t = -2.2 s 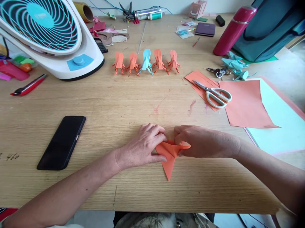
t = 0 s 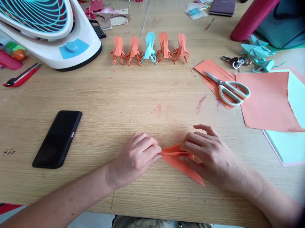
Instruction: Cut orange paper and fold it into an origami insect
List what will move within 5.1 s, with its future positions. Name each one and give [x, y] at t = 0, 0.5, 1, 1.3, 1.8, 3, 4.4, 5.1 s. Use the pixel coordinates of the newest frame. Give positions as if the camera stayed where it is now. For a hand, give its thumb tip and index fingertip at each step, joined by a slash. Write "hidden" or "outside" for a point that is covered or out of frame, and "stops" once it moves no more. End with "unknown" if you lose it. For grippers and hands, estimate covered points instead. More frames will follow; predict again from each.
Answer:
left hand: [160, 152]/[160, 155] [155, 151]/[156, 155] [153, 149]/[155, 153] [154, 149]/[154, 153] [152, 147]/[153, 152] [163, 177]/[171, 161] [159, 172]/[156, 149] [159, 171]/[155, 149]
right hand: [183, 151]/[185, 156] [183, 153]/[187, 158] [181, 152]/[184, 154] [182, 147]/[184, 150] [183, 143]/[184, 146] stops

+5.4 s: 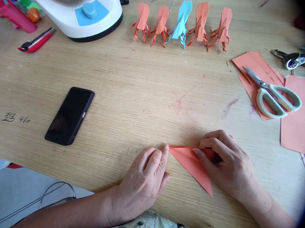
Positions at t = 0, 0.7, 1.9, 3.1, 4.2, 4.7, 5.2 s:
left hand: [167, 170]/[166, 147] [165, 169]/[165, 146] [167, 170]/[168, 145] [171, 177]/[172, 146] [181, 187]/[180, 150] [178, 194]/[184, 152] [179, 195]/[192, 153]
right hand: [199, 148]/[201, 152] [200, 147]/[202, 151] [200, 146]/[202, 152] [201, 146]/[203, 152] [206, 144]/[206, 148] [206, 144]/[204, 143] [225, 154]/[219, 149]

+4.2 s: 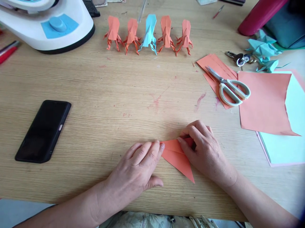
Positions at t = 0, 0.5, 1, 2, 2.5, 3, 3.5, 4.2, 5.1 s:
folded orange origami paper: [177, 154] [176, 154] [179, 154] [178, 152] [184, 157] [195, 147] [184, 145] [182, 147] [181, 148]
left hand: [166, 181]/[162, 146] [165, 189]/[166, 148] [167, 189]/[173, 147] [165, 163]/[172, 145] [168, 149]/[169, 148] [193, 151]/[187, 149] [187, 144]/[177, 146] [189, 148]/[181, 150] [190, 147]/[182, 150]
right hand: [183, 137]/[183, 141] [183, 137]/[181, 137] [197, 142]/[190, 139] [193, 165]/[187, 161] [207, 155]/[206, 151] [202, 155]/[210, 163] [192, 150]/[193, 154] [186, 150]/[193, 157] [187, 150]/[191, 155]

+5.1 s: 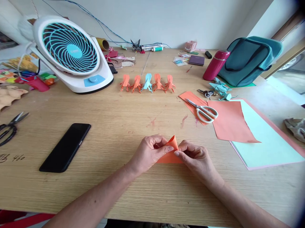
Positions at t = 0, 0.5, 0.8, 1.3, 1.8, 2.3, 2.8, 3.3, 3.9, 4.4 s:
folded orange origami paper: [171, 151] [172, 152] [172, 152] [173, 153] [174, 155] [175, 154] [177, 159] [175, 163] [170, 163] [167, 160]
left hand: [175, 148]/[171, 152] [173, 147]/[171, 152] [173, 146]/[170, 153] [175, 147]/[169, 154] [175, 148]/[171, 155] [176, 151]/[170, 157] [176, 153]/[169, 160] [175, 155]/[166, 162] [174, 154]/[163, 158] [172, 149]/[165, 153]
right hand: [174, 152]/[179, 158] [174, 152]/[178, 155] [175, 150]/[178, 155] [176, 151]/[179, 154] [177, 151]/[177, 152] [178, 152]/[179, 155] [183, 151]/[183, 150] [191, 139]/[190, 144] [189, 138]/[186, 146] [172, 157]/[182, 162]

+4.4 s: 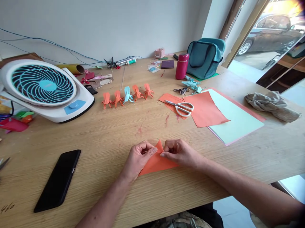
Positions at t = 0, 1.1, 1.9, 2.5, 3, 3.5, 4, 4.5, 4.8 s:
folded orange origami paper: [157, 160] [158, 161] [153, 175] [164, 140] [165, 139] [155, 149] [151, 154] [151, 153] [149, 152]
left hand: [159, 148]/[154, 155] [161, 153]/[156, 159] [151, 144]/[146, 151] [140, 135]/[143, 140] [147, 139]/[148, 142] [145, 142]/[142, 146] [154, 145]/[150, 150] [156, 151]/[150, 152] [153, 149]/[148, 149]
right hand: [160, 156]/[171, 158] [158, 159]/[169, 161] [156, 175]/[168, 171] [169, 138]/[178, 147] [169, 138]/[177, 146] [167, 141]/[167, 133] [165, 152]/[163, 150] [165, 158]/[157, 158] [167, 157]/[161, 160]

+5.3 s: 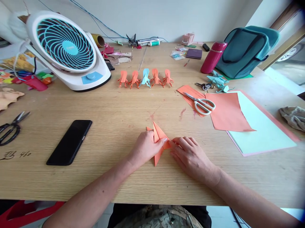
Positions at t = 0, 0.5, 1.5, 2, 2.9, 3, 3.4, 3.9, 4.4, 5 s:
folded orange origami paper: [160, 142] [160, 141] [161, 142] [163, 144] [169, 146] [169, 146] [163, 147] [164, 152] [162, 153] [158, 155]
left hand: [166, 139]/[156, 145] [166, 139]/[158, 146] [165, 140]/[156, 145] [163, 131]/[163, 148] [170, 160]/[171, 145] [171, 159]/[171, 144] [171, 163]/[171, 143] [164, 151]/[170, 140] [162, 147]/[164, 142] [164, 143]/[162, 148]
right hand: [173, 151]/[169, 147] [170, 154]/[169, 145] [172, 158]/[167, 153] [173, 158]/[171, 159] [185, 163]/[179, 159] [186, 161]/[179, 155] [174, 154]/[172, 144] [170, 148]/[170, 141] [169, 150]/[168, 141] [168, 144]/[174, 150]

